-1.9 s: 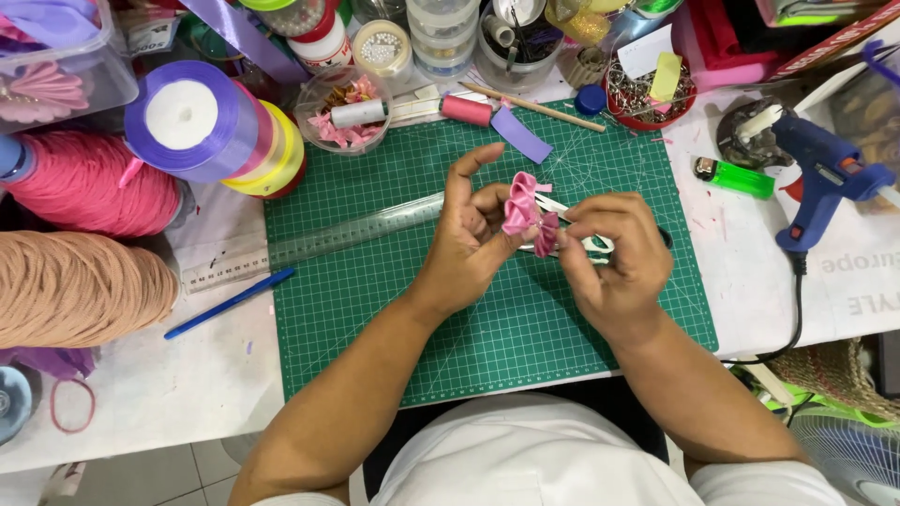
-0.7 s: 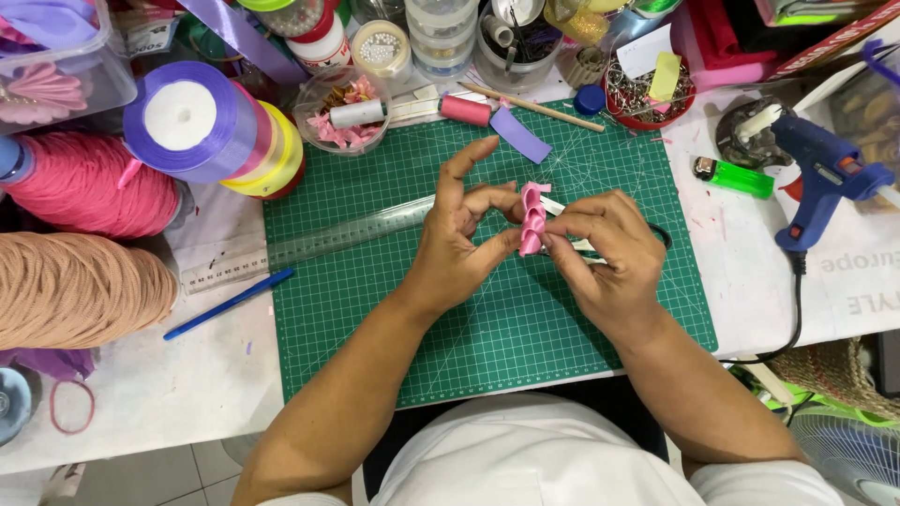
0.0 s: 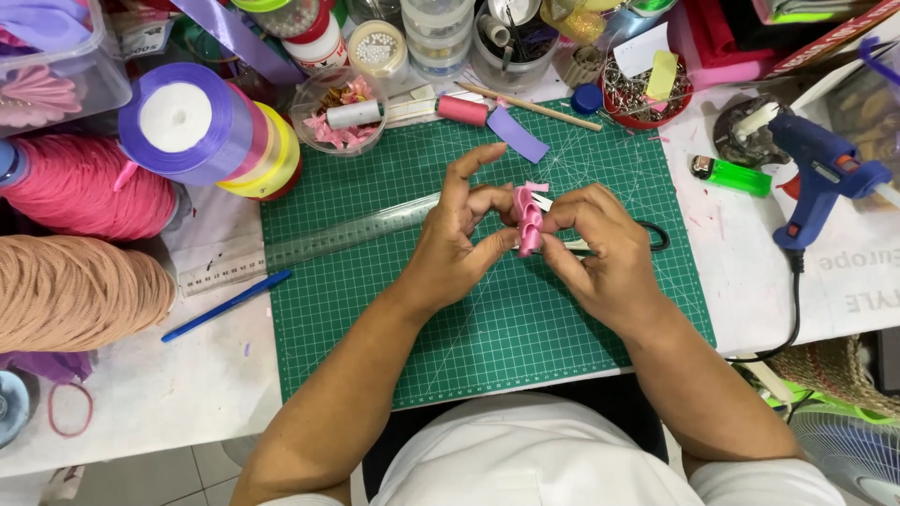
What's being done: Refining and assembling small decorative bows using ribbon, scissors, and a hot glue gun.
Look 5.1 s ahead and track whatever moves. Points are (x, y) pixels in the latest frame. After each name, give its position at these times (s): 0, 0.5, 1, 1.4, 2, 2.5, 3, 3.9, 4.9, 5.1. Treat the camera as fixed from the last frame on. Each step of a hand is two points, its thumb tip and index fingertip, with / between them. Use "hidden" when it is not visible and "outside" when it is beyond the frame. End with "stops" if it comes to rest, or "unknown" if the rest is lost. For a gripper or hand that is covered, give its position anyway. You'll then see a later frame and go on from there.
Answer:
pink satin ribbon bow: (529, 222) (523, 222) (532, 224) (534, 225) (495, 201) (491, 205) (509, 235) (511, 249) (505, 242) (505, 239)
small white-handled scissors: (577, 247) (577, 247) (577, 247) (577, 247) (577, 247) (605, 247) (584, 268) (579, 267) (569, 264) (571, 266)
left hand: (530, 234)/(501, 145) (527, 236)/(493, 143) (531, 240)/(504, 147) (537, 245)/(513, 154) (506, 218)/(470, 130) (500, 218)/(476, 126) (508, 246)/(511, 160) (509, 260)/(520, 168) (502, 253)/(515, 169) (501, 251)/(510, 165)
right hand: (541, 227)/(543, 228) (534, 227)/(535, 228) (533, 231)/(539, 230) (536, 231)/(543, 235) (609, 233)/(607, 220) (622, 263)/(633, 245) (605, 283)/(632, 267) (601, 282)/(622, 264) (592, 277)/(610, 263) (593, 280)/(606, 269)

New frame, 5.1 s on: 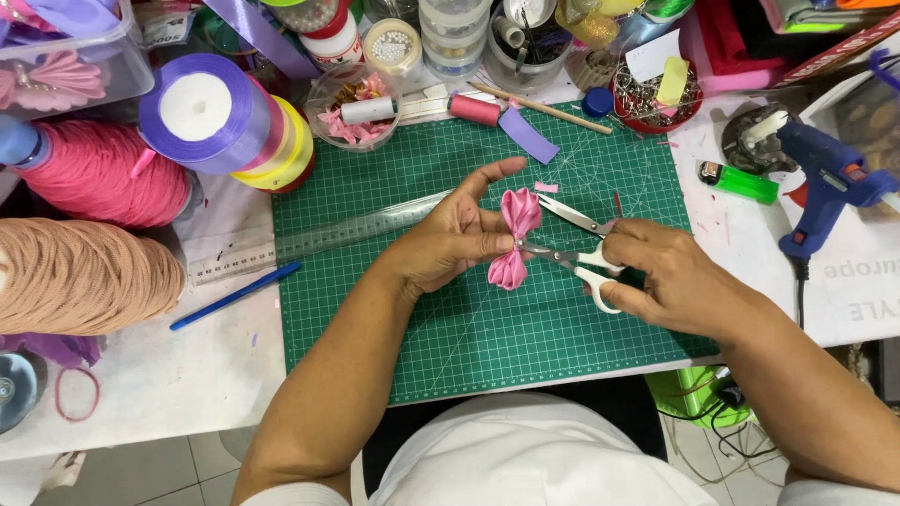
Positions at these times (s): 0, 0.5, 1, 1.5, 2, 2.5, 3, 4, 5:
pink satin ribbon bow: (516, 238) (517, 235) (516, 231) (518, 226) (521, 212) (519, 206) (516, 204) (507, 194) (505, 191)
small white-handled scissors: (582, 264) (581, 263) (580, 256) (578, 274) (581, 260) (579, 258) (575, 252) (572, 242) (576, 237)
left hand: (512, 249)/(523, 164) (514, 243)/(519, 163) (515, 238)/(517, 162) (515, 233)/(507, 154) (527, 227)/(490, 133) (526, 220)/(485, 138) (527, 218)/(482, 137) (519, 207)/(468, 136) (512, 204)/(462, 141)
right hand: (600, 281)/(614, 270) (590, 285)/(609, 279) (596, 271)/(613, 259) (597, 296)/(596, 304) (596, 293)/(612, 286) (588, 283)/(613, 276) (580, 275)/(612, 271) (577, 258)/(614, 263) (588, 246)/(620, 256)

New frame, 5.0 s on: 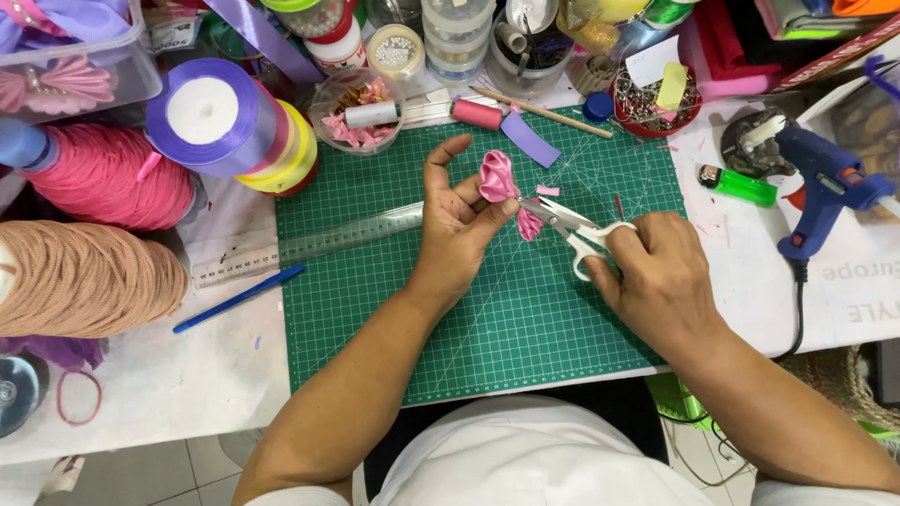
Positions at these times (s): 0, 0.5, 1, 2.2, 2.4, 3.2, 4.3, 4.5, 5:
pink satin ribbon bow: (508, 193) (511, 195) (514, 199) (521, 210) (519, 208) (519, 203) (523, 208) (523, 205) (494, 187)
left hand: (514, 205)/(464, 143) (518, 205)/(471, 142) (519, 211)/(478, 145) (525, 223)/(494, 149) (525, 221)/(494, 149) (523, 213)/(489, 148) (525, 219)/(494, 152) (523, 215)/(489, 151) (500, 190)/(470, 127)
right hand: (590, 247)/(621, 257) (583, 263)/(609, 262) (581, 271)/(606, 271) (586, 272)/(612, 273) (585, 267)/(615, 273) (583, 255)/(615, 257) (586, 263)/(609, 257) (579, 261)/(609, 263) (596, 264)/(612, 244)

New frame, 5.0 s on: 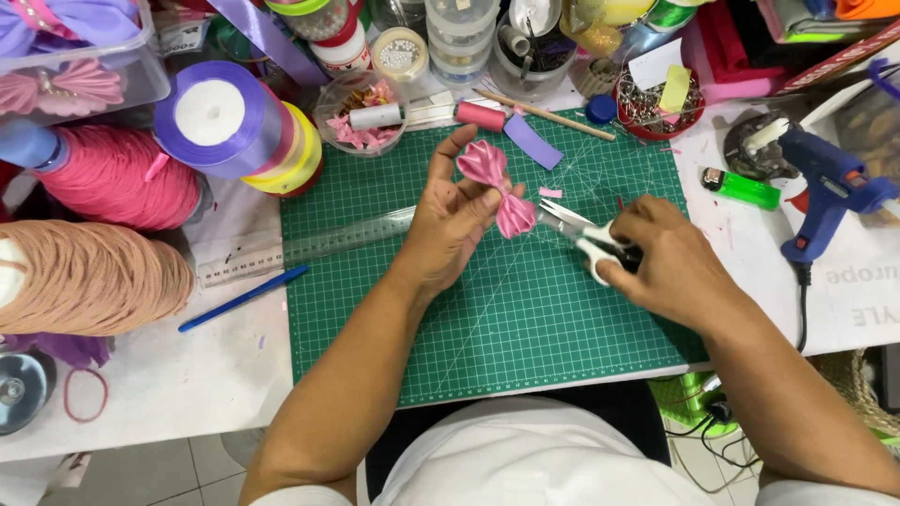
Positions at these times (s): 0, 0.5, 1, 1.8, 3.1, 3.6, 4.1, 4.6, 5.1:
pink satin ribbon bow: (496, 188) (509, 198) (519, 199) (504, 188) (521, 189) (519, 188) (519, 194) (531, 210) (527, 216)
small white-handled scissors: (588, 240) (566, 285) stops
left hand: (503, 192)/(473, 129) (507, 200)/(491, 131) (523, 212)/(489, 136) (513, 196)/(474, 132) (517, 197)/(504, 163) (516, 196)/(500, 168) (521, 204)/(498, 169) (488, 181)/(505, 158) (520, 223)/(505, 161)
right hand: (599, 266)/(615, 246) (581, 274)/(575, 249) (524, 208)/(530, 185) (528, 197)/(528, 175) (523, 202)/(523, 189) (530, 195)/(528, 182) (524, 206)/(527, 194) (539, 207)/(549, 207) (543, 201)/(542, 211)

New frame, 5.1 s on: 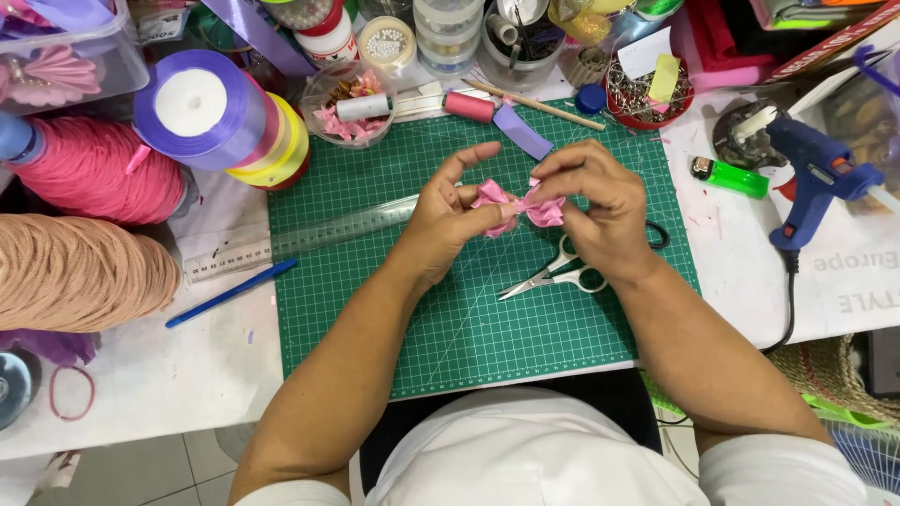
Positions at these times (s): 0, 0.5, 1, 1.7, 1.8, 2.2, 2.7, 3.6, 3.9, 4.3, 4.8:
pink satin ribbon bow: (517, 207) (517, 208) (483, 170) (469, 160) (468, 158) (480, 160) (491, 170) stops
left hand: (511, 214)/(496, 151) (508, 218)/(492, 151) (479, 177)/(451, 131) (464, 165)/(431, 128) (464, 166)/(431, 129) (475, 173)/(464, 146) (488, 179)/(478, 158) (502, 183)/(480, 158) (499, 182)/(476, 152) (501, 184)/(472, 149) (492, 178)/(451, 146)
right hand: (533, 191)/(532, 201) (571, 158)/(570, 168) (605, 145)/(607, 142) (704, 66)/(747, 43) (747, 39)/(763, 24) (693, 34)/(698, 24) (692, 52)/(685, 28) (496, 181)/(501, 185) (497, 178)/(509, 192) (500, 176)/(507, 190) (500, 177)/(499, 185)

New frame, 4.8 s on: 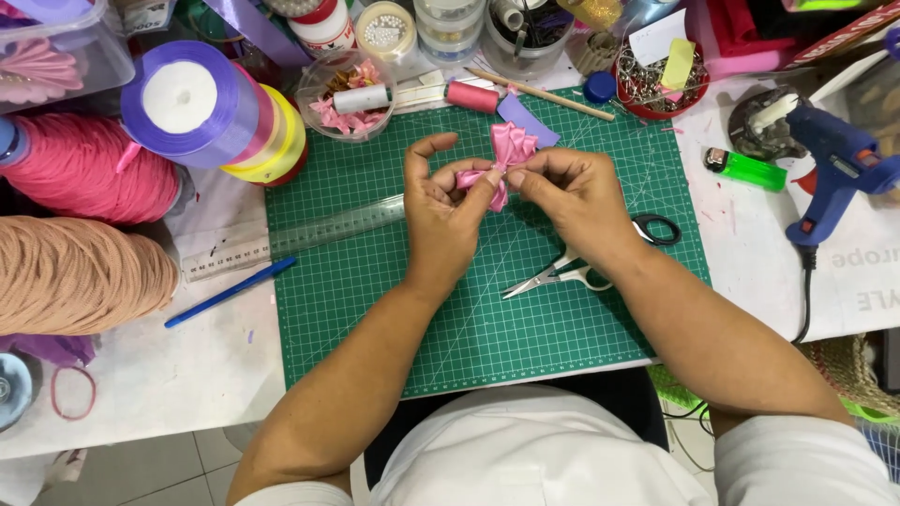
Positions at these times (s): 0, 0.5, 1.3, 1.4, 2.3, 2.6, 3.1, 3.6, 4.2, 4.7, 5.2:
pink satin ribbon bow: (499, 166) (507, 196) (511, 222) stops
left hand: (495, 174)/(452, 140) (498, 207)/(488, 164) (503, 194)/(498, 160) (494, 184)/(494, 154) (510, 188)/(518, 175) (517, 201)/(518, 191) (509, 220)/(512, 217) (501, 225)/(501, 224) (500, 224)/(499, 226) (507, 202)/(509, 199) (519, 197)/(517, 196)
right hand: (503, 172)/(502, 180) (601, 112)/(590, 112) (652, 85)/(659, 81) (651, 83)/(654, 91) (591, 146)/(580, 149) (520, 203)/(515, 200) (521, 213)/(522, 213) (517, 217)/(522, 215) (523, 217)/(525, 218) (530, 200)/(532, 200) (530, 202)/(526, 200)

